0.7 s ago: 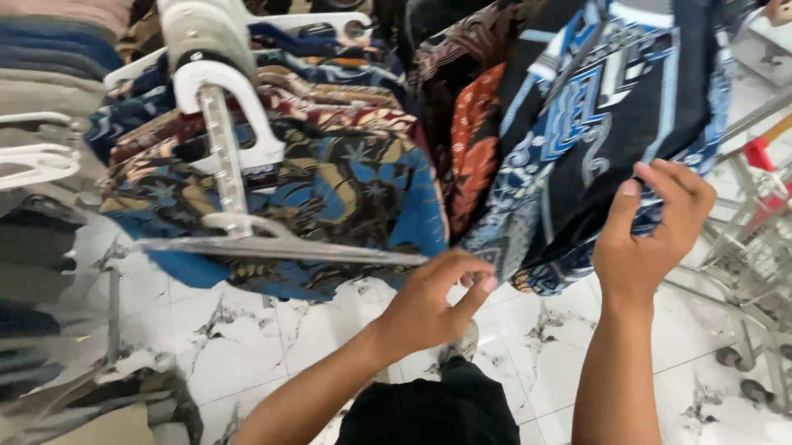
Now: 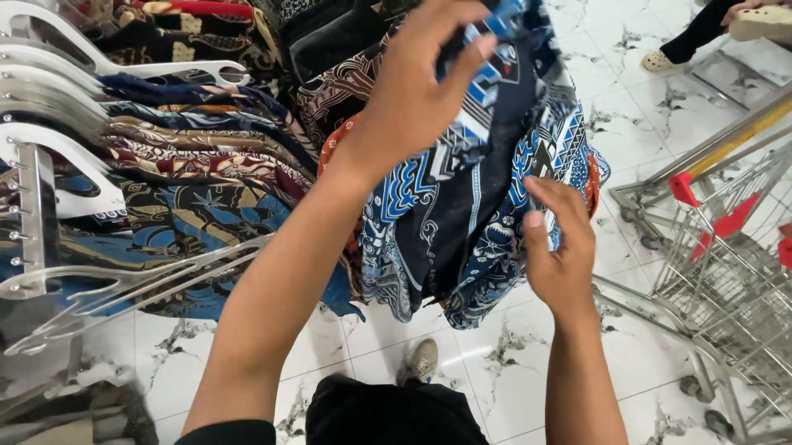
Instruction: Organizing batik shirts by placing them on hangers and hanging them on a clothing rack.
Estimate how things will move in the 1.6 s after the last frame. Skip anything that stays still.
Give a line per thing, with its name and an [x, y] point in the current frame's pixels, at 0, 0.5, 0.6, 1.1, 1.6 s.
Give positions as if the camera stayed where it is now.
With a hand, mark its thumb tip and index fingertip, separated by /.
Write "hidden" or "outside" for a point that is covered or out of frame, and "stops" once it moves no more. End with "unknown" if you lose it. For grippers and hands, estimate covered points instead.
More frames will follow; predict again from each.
navy and blue patterned batik shirt: [483, 185] [595, 275] [589, 307] outside outside
left hand: [486, 53]/[492, 23] [537, 369]/[567, 385] [521, 409]/[538, 412] outside/[373, 438] outside
right hand: [537, 212]/[535, 181] [707, 279]/[712, 249] [677, 330]/[697, 304] outside outside

